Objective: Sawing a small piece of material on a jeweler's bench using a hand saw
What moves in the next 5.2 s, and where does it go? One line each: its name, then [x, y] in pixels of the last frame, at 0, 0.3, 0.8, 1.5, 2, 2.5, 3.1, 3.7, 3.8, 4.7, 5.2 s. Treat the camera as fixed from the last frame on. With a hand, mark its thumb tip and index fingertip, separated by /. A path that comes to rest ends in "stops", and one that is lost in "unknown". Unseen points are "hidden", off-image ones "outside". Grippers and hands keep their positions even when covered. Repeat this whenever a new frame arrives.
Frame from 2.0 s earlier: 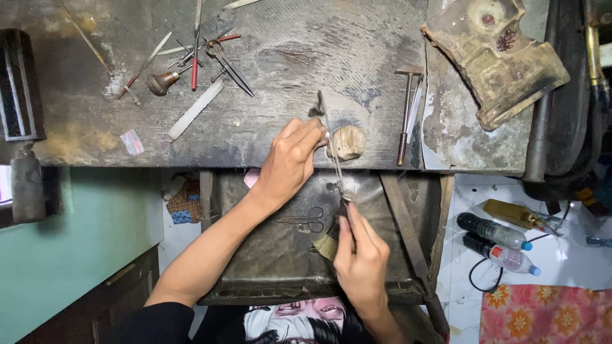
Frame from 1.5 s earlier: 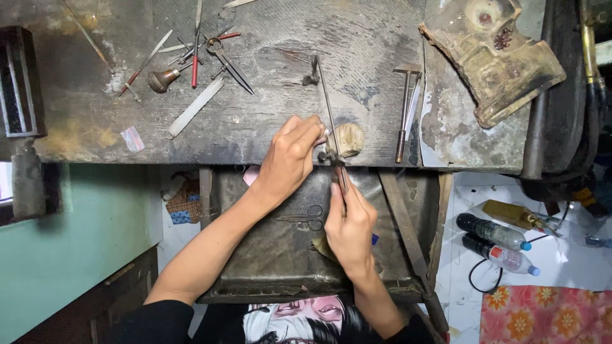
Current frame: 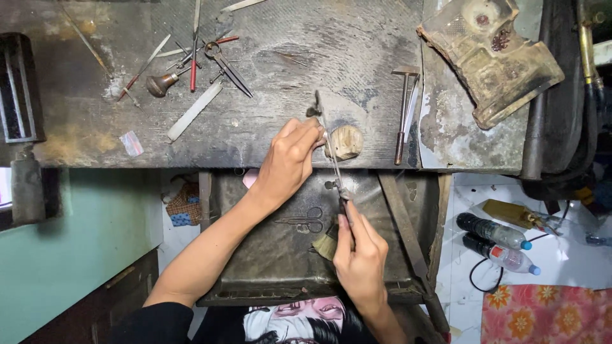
jeweler's hand saw: [335, 161] [332, 150] [351, 139] [343, 144] [333, 145] [336, 160] [329, 147] [330, 129] [332, 158] [330, 134] [338, 164]
right hand: [342, 215]/[345, 193] [338, 206]/[342, 189] [349, 206]/[350, 189] [342, 205]/[347, 188] [335, 204]/[340, 191] [336, 214]/[337, 199] [336, 204]/[334, 187] [332, 195]/[333, 179] [336, 213]/[337, 195] [335, 195]/[334, 177] [339, 216]/[339, 199]

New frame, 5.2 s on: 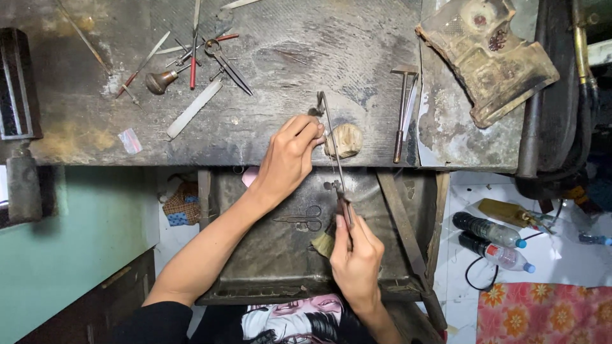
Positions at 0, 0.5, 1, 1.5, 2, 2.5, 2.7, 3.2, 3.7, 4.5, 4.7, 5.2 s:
jeweler's hand saw: [338, 162] [331, 132] [337, 162] [332, 137] [337, 161] [333, 137] [340, 160] [332, 144] [339, 162] [330, 135] [335, 154] [407, 161]
left hand: [323, 134]/[316, 144] [324, 135]/[316, 143] [316, 135]/[315, 140] [316, 136]/[316, 140] [324, 135]/[316, 145] [324, 136]/[316, 143] [314, 136]/[315, 140] [314, 137]/[315, 140] [317, 136]/[317, 140] [316, 135]/[315, 140] [315, 135]/[316, 141] [322, 139]/[322, 130]
right hand: [338, 215]/[339, 197] [336, 197]/[333, 181] [337, 217]/[341, 201] [332, 200]/[333, 185] [336, 217]/[337, 200] [336, 199]/[334, 182] [339, 218]/[341, 200] [334, 202]/[336, 185] [339, 218]/[340, 199] [333, 199]/[336, 181] [337, 211]/[338, 193] [374, 223]/[381, 210]

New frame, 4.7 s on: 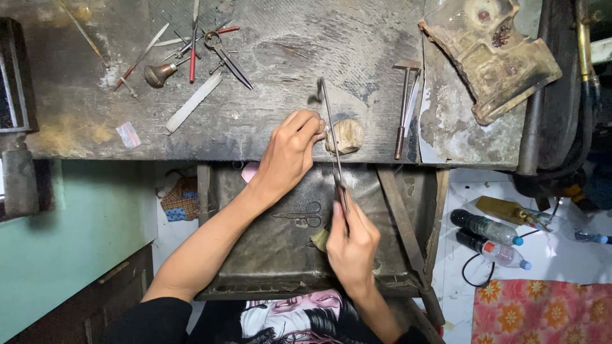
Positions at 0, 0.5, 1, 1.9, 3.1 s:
jeweler's hand saw: [336, 149] [409, 157] [407, 165] [405, 169] [337, 181]
wide flat metal file: [193, 102] [193, 102] [193, 102] [193, 102] [255, 133]
left hand: [315, 129]/[316, 135] [323, 134]/[323, 125] [317, 134]/[321, 125] [186, 117]/[169, 100] [244, 147]/[245, 151]
right hand: [337, 206]/[339, 189] [374, 219]/[382, 206] [377, 227]/[384, 213] [363, 232]/[372, 216] [338, 242]/[345, 227]

